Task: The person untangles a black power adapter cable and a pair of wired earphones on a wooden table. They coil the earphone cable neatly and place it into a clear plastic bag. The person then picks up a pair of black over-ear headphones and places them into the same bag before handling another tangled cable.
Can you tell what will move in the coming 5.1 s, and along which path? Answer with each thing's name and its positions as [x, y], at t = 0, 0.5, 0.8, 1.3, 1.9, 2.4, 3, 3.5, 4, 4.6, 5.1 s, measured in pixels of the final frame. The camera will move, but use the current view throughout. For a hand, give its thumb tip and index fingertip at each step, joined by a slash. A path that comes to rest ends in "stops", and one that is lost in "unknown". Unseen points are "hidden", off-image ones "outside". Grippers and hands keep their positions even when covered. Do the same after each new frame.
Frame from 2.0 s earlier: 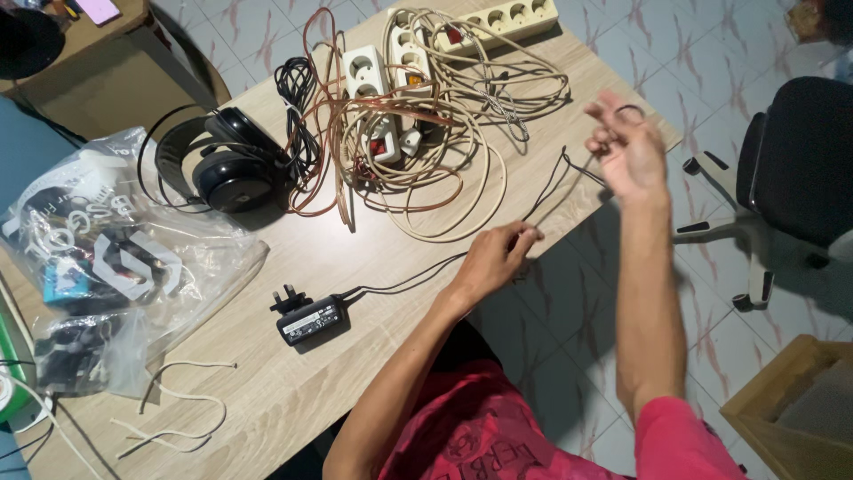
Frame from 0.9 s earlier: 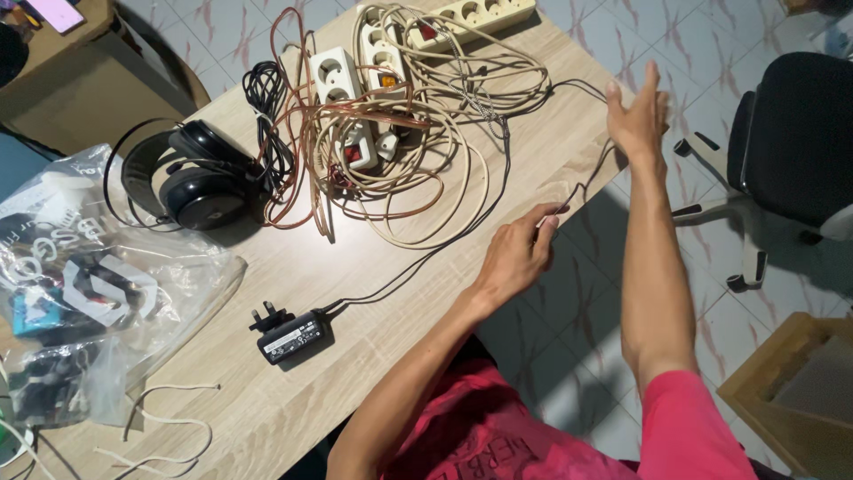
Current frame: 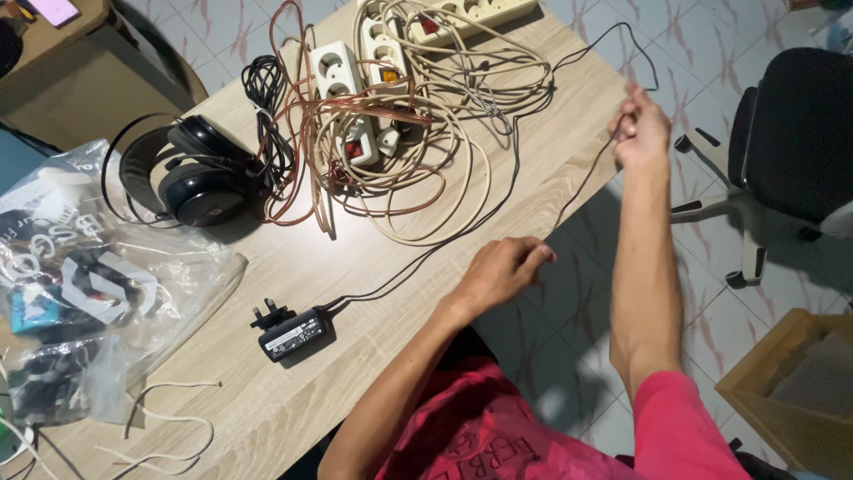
black power adapter with cable: [456, 236] [452, 238] [449, 237] [450, 239] [444, 241] [441, 247] [444, 241] [434, 244] [433, 251] [432, 251] [396, 270]
left hand: [545, 248]/[549, 253] [544, 204]/[549, 216] [539, 208]/[544, 219] [550, 283]/[551, 293] [525, 222]/[540, 217] [519, 223]/[529, 223] [508, 231]/[513, 244] [462, 204]/[483, 218] [467, 262]/[482, 261] [364, 274]/[385, 274] [367, 250]/[370, 230]
right hand: [642, 86]/[628, 84] [570, 176]/[542, 173] [579, 132]/[569, 124] [681, 27]/outside [589, 144]/[595, 170] [542, 162]/[528, 179] [511, 163]/[519, 148] [515, 176]/[523, 169] [504, 147]/[496, 168] [546, 116]/[530, 124] [397, 214]/[380, 224]

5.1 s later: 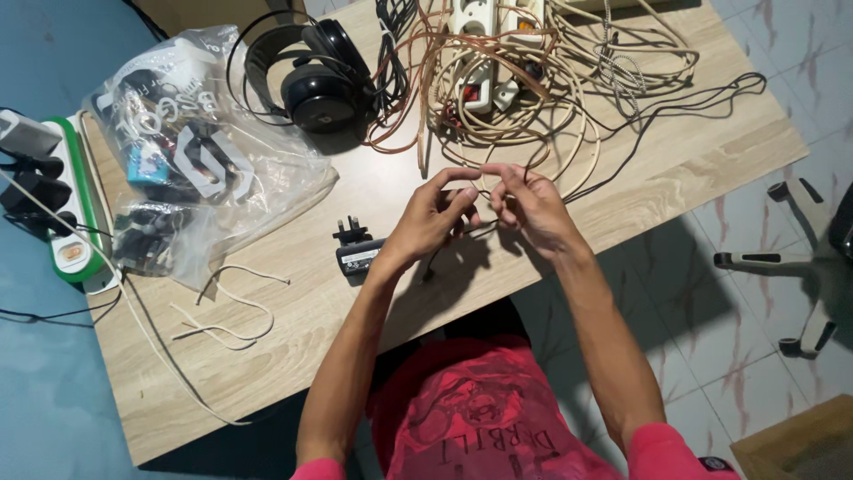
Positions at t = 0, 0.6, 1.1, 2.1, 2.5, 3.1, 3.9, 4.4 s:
black power adapter with cable: [490, 224] [506, 201] [493, 209] [478, 211] [456, 216] [461, 215] [495, 214] [497, 213]
left hand: [474, 195]/[479, 177] [421, 217]/[427, 204] [404, 238]/[419, 223] [386, 256]/[384, 237] [378, 250]/[377, 241] [369, 244]/[369, 233] stops
right hand: [510, 168]/[484, 175] [651, 122]/[631, 124] [528, 197]/[527, 178] [405, 241]/[408, 234] [483, 217]/[460, 189] [495, 211]/[502, 198] [660, 181]/[696, 175] [772, 143]/[765, 136]

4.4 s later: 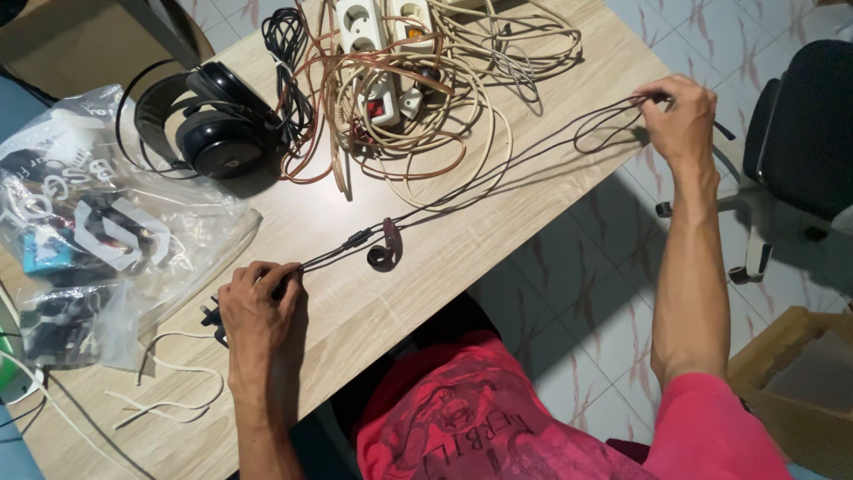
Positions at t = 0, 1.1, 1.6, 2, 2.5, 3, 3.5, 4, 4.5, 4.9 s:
black power adapter with cable: [420, 217] [423, 232] [419, 229] [422, 223] [418, 221] [410, 217] [407, 217] [414, 222] [410, 226] [403, 225]
left hand: [297, 278]/[296, 266] [320, 274]/[308, 247] [546, 238]/[540, 190] [542, 253]/[538, 254] [422, 311]/[429, 321] [253, 302]/[239, 277] [295, 280]/[278, 252] [285, 283]/[282, 266] [277, 291]/[273, 279] [266, 295]/[269, 274]
right hand: [647, 100]/[639, 95] [601, 164]/[602, 167] [550, 160]/[560, 164] [586, 127]/[596, 139] [583, 127]/[590, 130] [581, 125]/[587, 126] [576, 126]/[576, 117] [601, 117]/[604, 98] [604, 106]/[605, 90] [630, 106]/[620, 120]

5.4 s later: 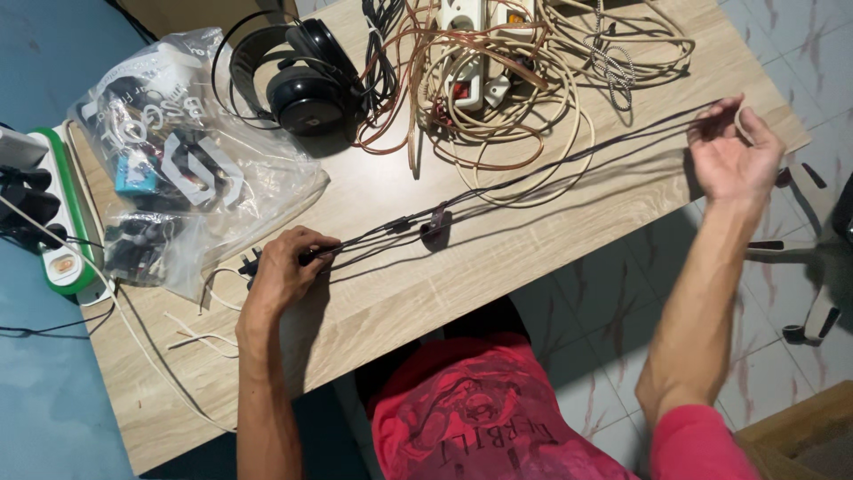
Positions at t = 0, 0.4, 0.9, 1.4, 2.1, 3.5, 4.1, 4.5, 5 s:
black power adapter with cable: [473, 197] [472, 189] [475, 194] [468, 199] [466, 196] [464, 206] [376, 237] [352, 245] [354, 246]
left hand: [332, 256]/[337, 240] [332, 260]/[338, 243] [336, 257]/[340, 240] [336, 265]/[342, 253] [333, 261]/[334, 251] [336, 261]/[336, 243] [325, 265]/[312, 233] [330, 269]/[322, 234] [328, 267]/[326, 251]
right hand: [749, 111]/[741, 102] [735, 94]/[744, 60] [689, 94]/[725, 70] [683, 108]/[690, 94] [677, 114]/[687, 100] [682, 70]/[662, 82] [402, 195]/[369, 186] [382, 229]/[344, 218] [386, 236]/[352, 223]

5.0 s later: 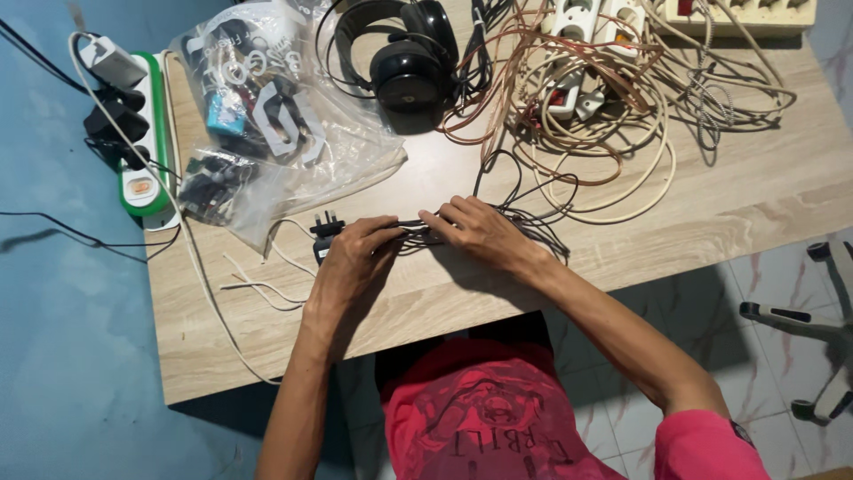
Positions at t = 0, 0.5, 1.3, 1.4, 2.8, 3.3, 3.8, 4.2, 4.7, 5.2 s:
black power adapter with cable: [424, 232] [447, 221] [476, 221] [475, 223] [469, 218] [465, 218] [466, 222] [469, 225] [471, 221] [471, 215]
left hand: [398, 247]/[399, 231] [399, 247]/[400, 231] [405, 246]/[405, 233] [406, 247]/[406, 233] [401, 237]/[396, 223] [394, 233]/[390, 219] [418, 262]/[393, 239] [404, 247]/[400, 230] [402, 250]/[401, 236] [413, 253]/[411, 237]
right hand: [454, 230]/[426, 209] [518, 208]/[512, 192] [593, 178]/[601, 203] [598, 173]/[607, 203] [585, 177]/[579, 180] [582, 177]/[577, 178] [578, 178]/[571, 179] [590, 176]/[588, 194] [595, 188]/[592, 179] [580, 181]/[592, 135]

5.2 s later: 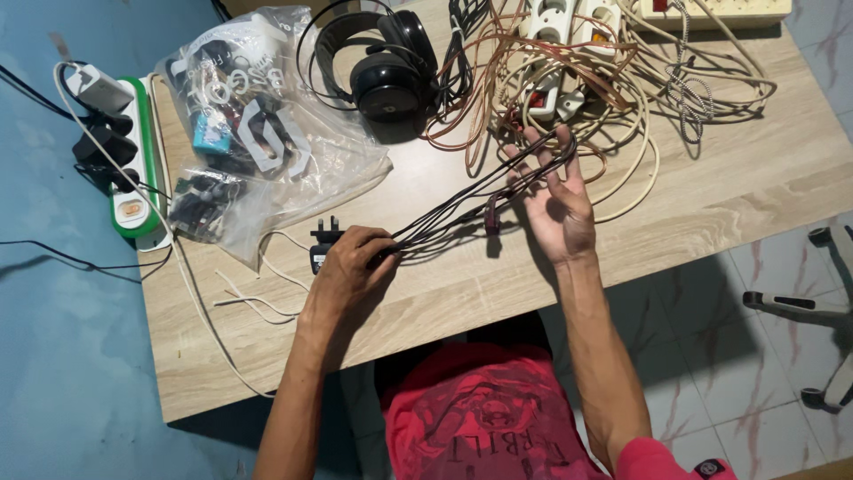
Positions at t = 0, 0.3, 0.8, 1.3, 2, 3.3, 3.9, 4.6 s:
black power adapter with cable: [450, 217] [448, 220] [445, 230] [437, 228] [408, 234] [402, 231] [419, 233] [418, 237]
left hand: [396, 259]/[393, 243] [395, 259]/[392, 245] [406, 254]/[394, 246] [400, 250]/[402, 215] [399, 253]/[391, 223] [399, 244]/[393, 235] [395, 246]/[396, 217] [415, 258]/[396, 227]
right hand: [554, 176]/[562, 129] [549, 153]/[554, 118] [512, 148]/[516, 115] [485, 158]/[487, 123] [436, 216]/[411, 198] [417, 248]/[412, 225] [455, 208]/[444, 196] [458, 248]/[445, 214]

